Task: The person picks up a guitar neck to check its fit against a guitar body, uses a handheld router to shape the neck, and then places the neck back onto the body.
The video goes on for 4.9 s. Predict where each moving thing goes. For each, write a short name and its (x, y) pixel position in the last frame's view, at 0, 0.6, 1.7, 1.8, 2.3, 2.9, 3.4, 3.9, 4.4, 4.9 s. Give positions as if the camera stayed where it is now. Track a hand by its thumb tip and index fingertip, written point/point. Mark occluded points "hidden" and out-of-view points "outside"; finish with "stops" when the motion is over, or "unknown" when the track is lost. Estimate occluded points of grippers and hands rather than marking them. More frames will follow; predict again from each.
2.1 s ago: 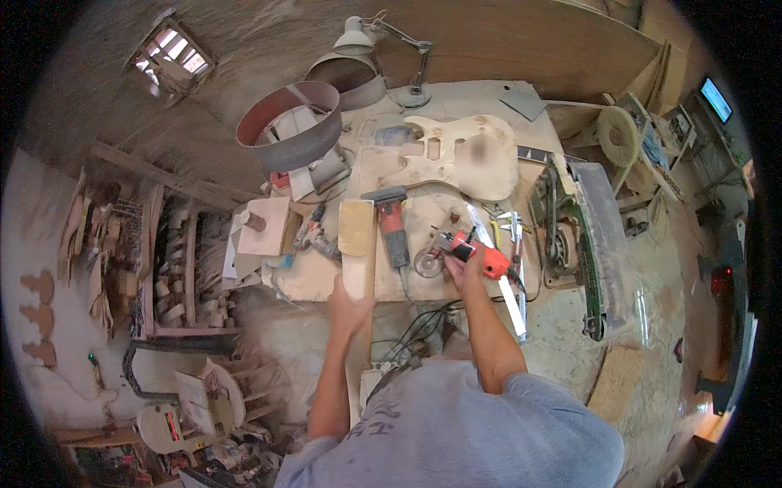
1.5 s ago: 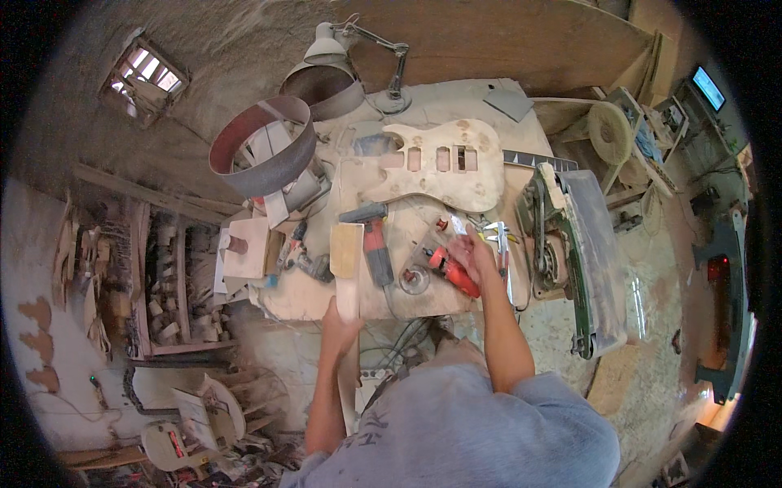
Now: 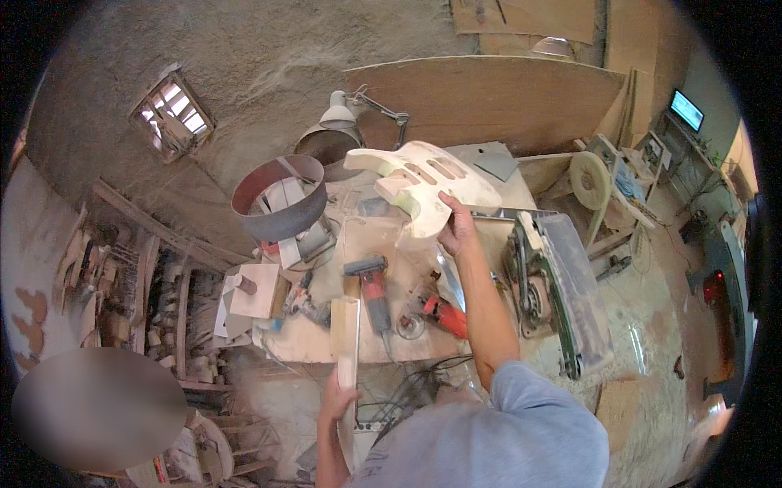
wooden guitar neck with dark fretboard: (347, 360) (407, 396) (506, 441) (518, 436) (629, 395) (624, 391) (605, 406) (601, 406) (597, 408) (580, 411)
unfinished wooden guitar body: (428, 181) (559, 278) (580, 299) (581, 299) (588, 296) stops
left hand: (358, 396)/(349, 367) (401, 439)/(405, 406) (510, 481)/(508, 446) (525, 474)/(520, 441) (642, 435)/(633, 404) (576, 314)/(579, 308) (599, 327)/(599, 324) (601, 335)/(601, 328) (600, 335)/(596, 328) (582, 339)/(580, 330)
right hand: (442, 193)/(430, 189) (602, 309)/(577, 284) (603, 316)/(599, 313) (605, 320)/(602, 317) (606, 446)/(623, 392) (604, 438)/(634, 411) (583, 446)/(611, 426) (576, 449)/(606, 428) (572, 446)/(603, 428) (559, 457)/(588, 434)

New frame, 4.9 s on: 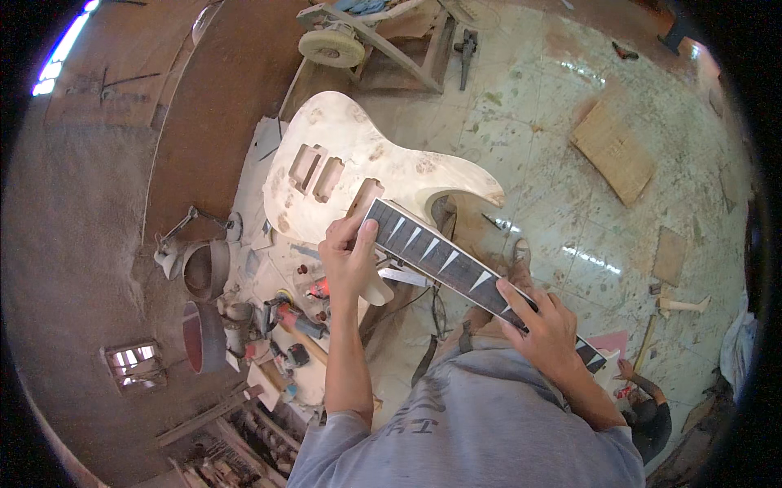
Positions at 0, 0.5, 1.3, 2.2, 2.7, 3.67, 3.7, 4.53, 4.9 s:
wooden guitar neck with dark fretboard: (462, 273) (461, 281) (465, 276) (459, 274) (477, 258) (488, 254) (488, 256) (479, 256) (479, 261)
left hand: (371, 223)/(368, 212) (366, 222)/(364, 210) (367, 220)/(364, 207) (374, 219)/(364, 207) (424, 238)/(375, 209) (413, 249)/(378, 220) stops
right hand: (507, 323)/(503, 283) (497, 345)/(501, 292) (502, 330)/(502, 284) (502, 341)/(502, 291) (537, 328)/(538, 279) (555, 335)/(560, 284) (555, 335)/(561, 284) (547, 335)/(551, 284) (542, 334)/(546, 284)

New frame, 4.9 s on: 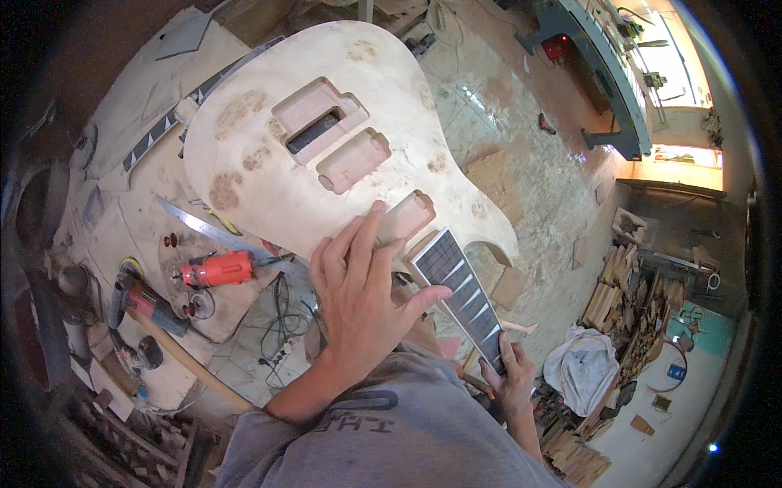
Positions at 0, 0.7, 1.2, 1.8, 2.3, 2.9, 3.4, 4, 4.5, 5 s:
wooden guitar neck with dark fretboard: (472, 307) (467, 301) (467, 300) (467, 334) (473, 334) (428, 398) (315, 436) (283, 472) (292, 466) (294, 436)
unfinished wooden guitar body: (354, 165) (354, 165) (354, 165) (354, 165) (354, 165) (354, 165) (356, 182) (203, 376) (108, 194) (114, 207)
left hand: (438, 293)/(399, 246) (435, 285)/(395, 242) (434, 283)/(398, 232) (470, 335)/(442, 290) (491, 343)/(452, 316) (433, 401)/(416, 368) (316, 434)/(305, 426) (282, 471)/(271, 461) (297, 463)/(283, 468) (301, 434)/(283, 440)
right hand: (481, 362)/(503, 329) (484, 363)/(502, 328) (468, 347)/(489, 313) (466, 358)/(441, 339) (479, 341)/(437, 317) (481, 285)/(474, 263) (470, 207)/(462, 175) (342, 333)/(328, 310) (160, 200)/(166, 198) (176, 186)/(179, 180)

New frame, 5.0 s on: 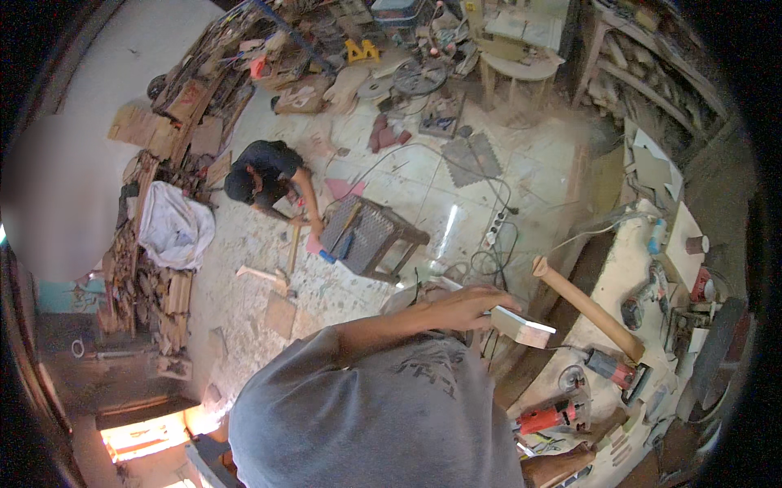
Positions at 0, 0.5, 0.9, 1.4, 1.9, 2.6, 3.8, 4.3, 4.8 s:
wooden guitar neck with dark fretboard: (503, 320) (505, 340) (486, 338) (508, 308) (525, 296) (567, 337) outside outside outside
orange handheld router: (546, 418) (546, 418) (546, 418) (554, 414) (540, 409) (459, 432) (289, 463) (301, 471) outside
left hand: (495, 325)/(516, 310) (489, 339)/(518, 328) (484, 331)/(508, 319) (519, 326)/(517, 315) (519, 315)/(519, 301) (562, 356)/(581, 357) outside outside outside
right hand: (575, 441)/(574, 440) (568, 442)/(568, 442) (541, 434)/(543, 438) (547, 411)/(538, 409) (550, 418)/(557, 406) (477, 420)/(477, 420) (306, 459)/(300, 460) (316, 466)/(306, 463) outside/(303, 486)

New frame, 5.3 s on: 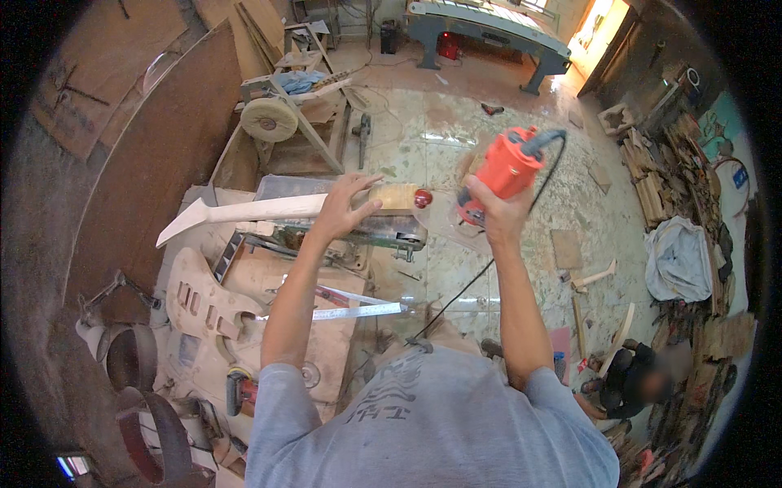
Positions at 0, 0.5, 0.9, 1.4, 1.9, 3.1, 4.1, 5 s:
wooden guitar neck with dark fretboard: (297, 207) (303, 207) (312, 202) (296, 201) (284, 200) (285, 214) (304, 208) (304, 208)
orange handheld router: (503, 173) (438, 148) (424, 148) (386, 157) (381, 149) (381, 160) (435, 164) (442, 156)
left hand: (380, 210)/(377, 178) (385, 208)/(378, 184) (376, 199)/(368, 188) (336, 209)/(329, 197) (310, 231)/(301, 218) (344, 213)/(340, 201) (384, 190)/(406, 180) (471, 142)/(440, 118)
right hand: (469, 180)/(489, 158) (409, 168)/(427, 140) (400, 167)/(424, 137) (378, 167)/(399, 143) (379, 147)/(386, 139) (376, 172)/(393, 147) (411, 193)/(416, 169) (402, 184)/(414, 156)

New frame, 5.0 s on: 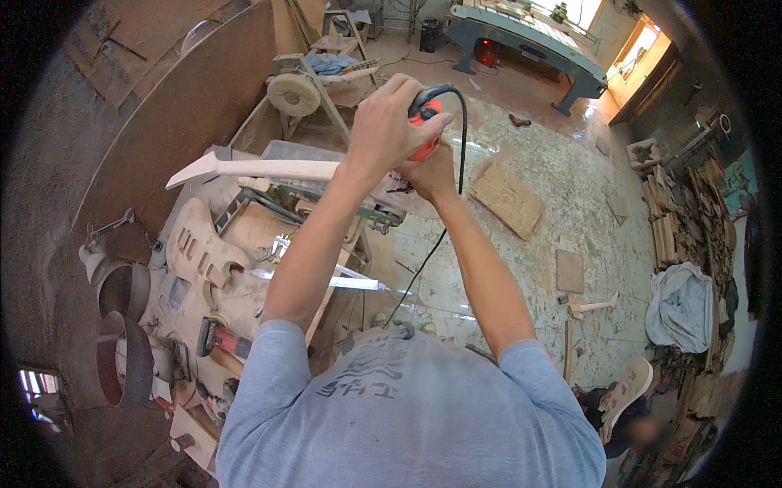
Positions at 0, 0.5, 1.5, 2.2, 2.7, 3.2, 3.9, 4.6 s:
left hand: (446, 121)/(420, 97) (367, 178)/(363, 160) (370, 172)/(368, 163) stops

